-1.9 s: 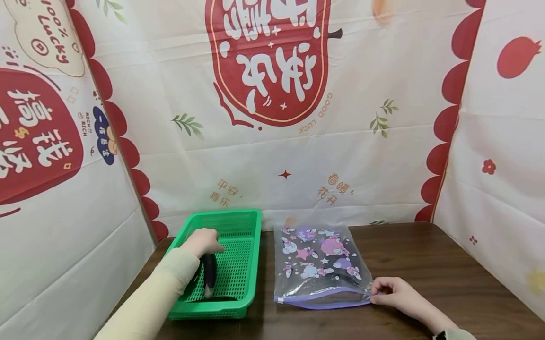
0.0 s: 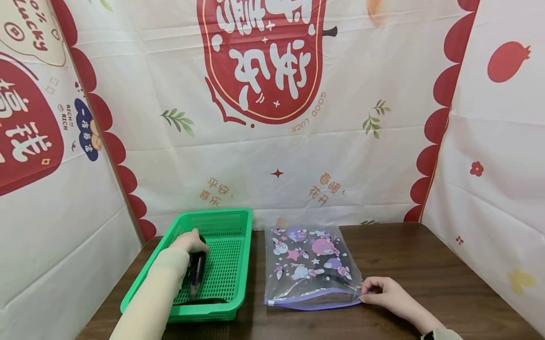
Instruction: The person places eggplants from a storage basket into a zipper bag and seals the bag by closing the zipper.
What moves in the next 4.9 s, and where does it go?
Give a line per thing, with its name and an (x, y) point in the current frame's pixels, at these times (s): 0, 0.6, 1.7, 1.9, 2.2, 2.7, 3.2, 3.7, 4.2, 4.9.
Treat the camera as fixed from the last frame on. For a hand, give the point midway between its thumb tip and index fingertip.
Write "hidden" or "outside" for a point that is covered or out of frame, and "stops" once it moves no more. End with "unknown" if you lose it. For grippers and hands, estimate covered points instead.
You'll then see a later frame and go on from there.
dark purple eggplant: (198, 264) (205, 250) (226, 240) (228, 238) (236, 243) (241, 247) (250, 251) (256, 255) (261, 261) (269, 272)
left hand: (211, 239) (223, 227) (244, 226) (246, 230) (253, 239) (259, 247) (267, 255) (273, 265) (278, 275) (285, 282)

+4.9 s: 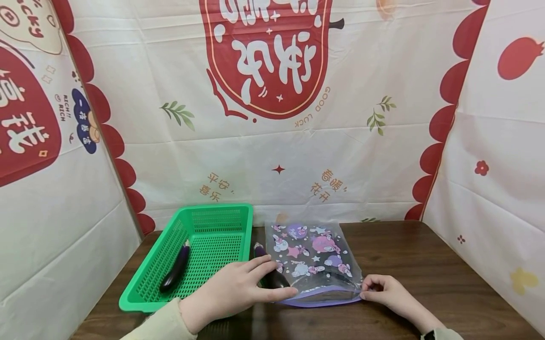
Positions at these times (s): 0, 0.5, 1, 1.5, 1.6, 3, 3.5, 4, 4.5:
dark purple eggplant: (272, 274) (282, 291) (290, 307) (300, 321) (302, 322) (323, 324) (323, 323) (318, 322) (314, 318)
left hand: (288, 283) (300, 301) (313, 327) outside outside outside stops

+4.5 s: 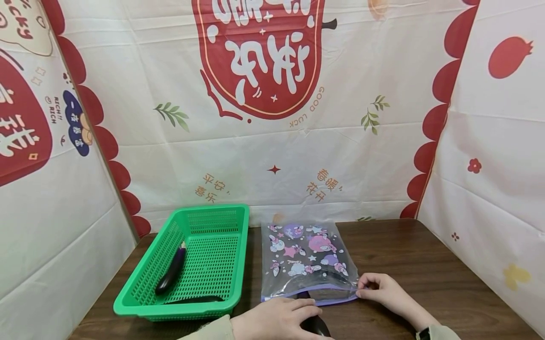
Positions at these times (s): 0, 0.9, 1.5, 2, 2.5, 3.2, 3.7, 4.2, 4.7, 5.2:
dark purple eggplant: (310, 317) (309, 314) (308, 309) (306, 301) (299, 284) (298, 274) hidden hidden hidden hidden
left hand: outside (332, 335) (331, 329) (324, 321) (316, 310) (309, 300) (312, 289) (315, 286) (319, 291) (320, 297)

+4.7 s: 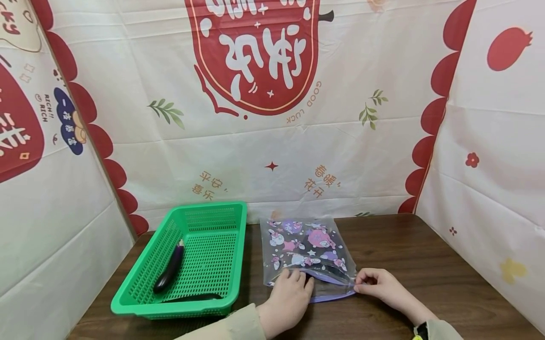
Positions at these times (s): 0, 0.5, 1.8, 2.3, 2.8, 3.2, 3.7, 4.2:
purple eggplant with pale green stem: (171, 269) (171, 269) (171, 269) (171, 269) (171, 269) (176, 269) (192, 266) (203, 264)
left hand: (318, 287) (319, 293) (250, 254) (197, 237) (191, 255) (191, 255) (208, 253) (221, 253)

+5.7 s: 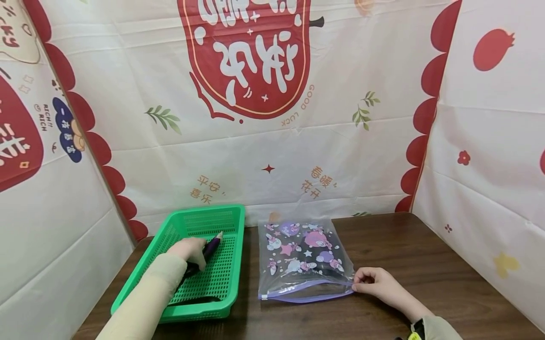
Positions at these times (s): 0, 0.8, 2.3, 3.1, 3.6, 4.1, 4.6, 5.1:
purple eggplant with pale green stem: (201, 259) (196, 253) (195, 251) (197, 250) (204, 252) (212, 253) (216, 257) (219, 259)
left hand: (214, 257) (205, 256) (208, 249) (209, 247) (216, 249) (224, 252) (228, 254) (231, 256)

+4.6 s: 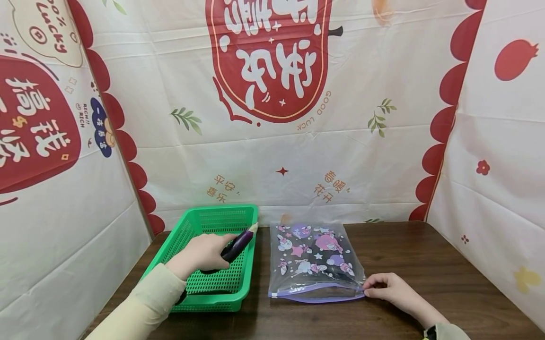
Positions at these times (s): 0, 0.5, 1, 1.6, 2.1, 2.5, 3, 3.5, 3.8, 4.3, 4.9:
purple eggplant with pale green stem: (232, 251) (234, 253) (240, 255) (248, 259) (259, 264) (269, 274) (285, 295) (299, 313) (297, 313) (293, 309) (290, 305)
left hand: (242, 251) (244, 252) (250, 256) (257, 259) (268, 264) (279, 273) (295, 295) (309, 315) stops

